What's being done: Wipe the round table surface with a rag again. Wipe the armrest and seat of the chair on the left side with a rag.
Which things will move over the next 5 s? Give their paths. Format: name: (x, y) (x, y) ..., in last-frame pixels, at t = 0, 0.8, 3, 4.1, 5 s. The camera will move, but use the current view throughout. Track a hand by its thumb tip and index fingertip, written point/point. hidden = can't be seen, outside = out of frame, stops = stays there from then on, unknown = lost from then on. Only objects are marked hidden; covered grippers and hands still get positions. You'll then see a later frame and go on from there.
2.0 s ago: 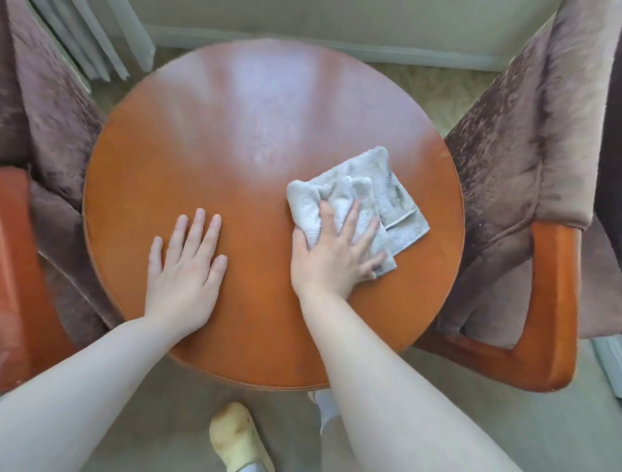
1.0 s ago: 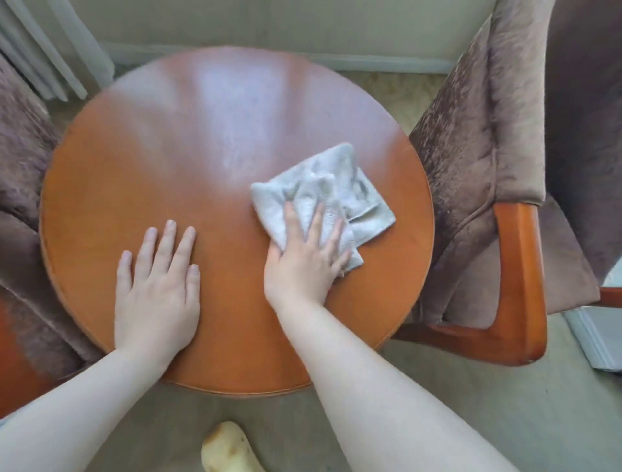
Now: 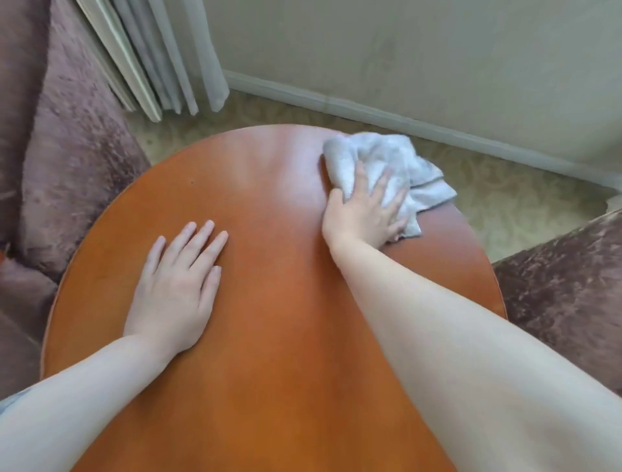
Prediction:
white cloth rag: (386, 180) (223, 349) outside outside outside
left hand: (214, 266)/(219, 233) (119, 365)/(112, 313) outside outside outside
right hand: (336, 190)/(358, 159) (289, 395)/(241, 359) outside outside outside

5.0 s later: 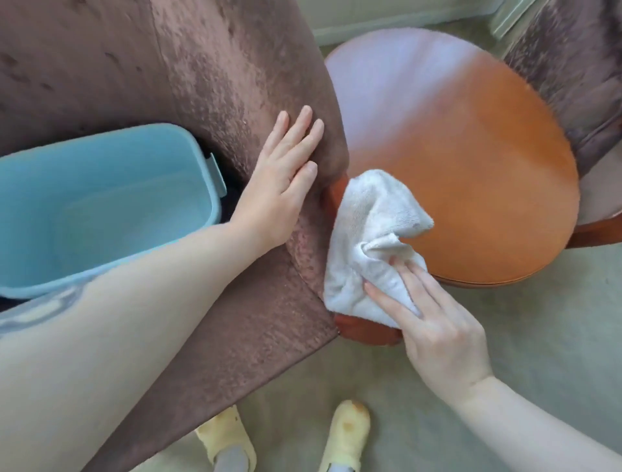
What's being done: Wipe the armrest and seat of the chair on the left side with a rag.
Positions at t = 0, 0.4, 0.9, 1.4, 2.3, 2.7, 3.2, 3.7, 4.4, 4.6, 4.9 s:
white cloth rag: (372, 248) (353, 330) (311, 297) (277, 306) (75, 391) (75, 380) (62, 444) outside outside outside outside
left hand: (309, 161)/(317, 120) (291, 256)/(282, 215) (231, 370)/(225, 331) (171, 384)/(158, 347) outside outside outside outside outside outside outside
right hand: (424, 291)/(377, 270) (417, 377)/(406, 376) (326, 333)/(301, 318) (291, 336)/(276, 306) (110, 431)/(75, 452) (53, 442)/(25, 417) outside outside outside outside outside

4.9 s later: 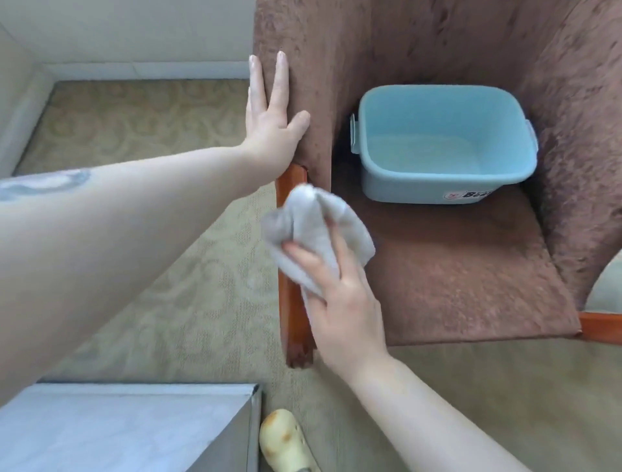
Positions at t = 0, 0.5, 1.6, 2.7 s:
white cloth rag: (319, 236) (321, 232) (290, 249) (345, 214)
left hand: (303, 109)/(281, 48) (301, 126)/(276, 62) (291, 171)/(284, 157) (242, 196)/(288, 203)
right hand: (303, 271)/(288, 225) (294, 273)/(286, 220) (305, 354)/(276, 368) (350, 194)/(343, 180)

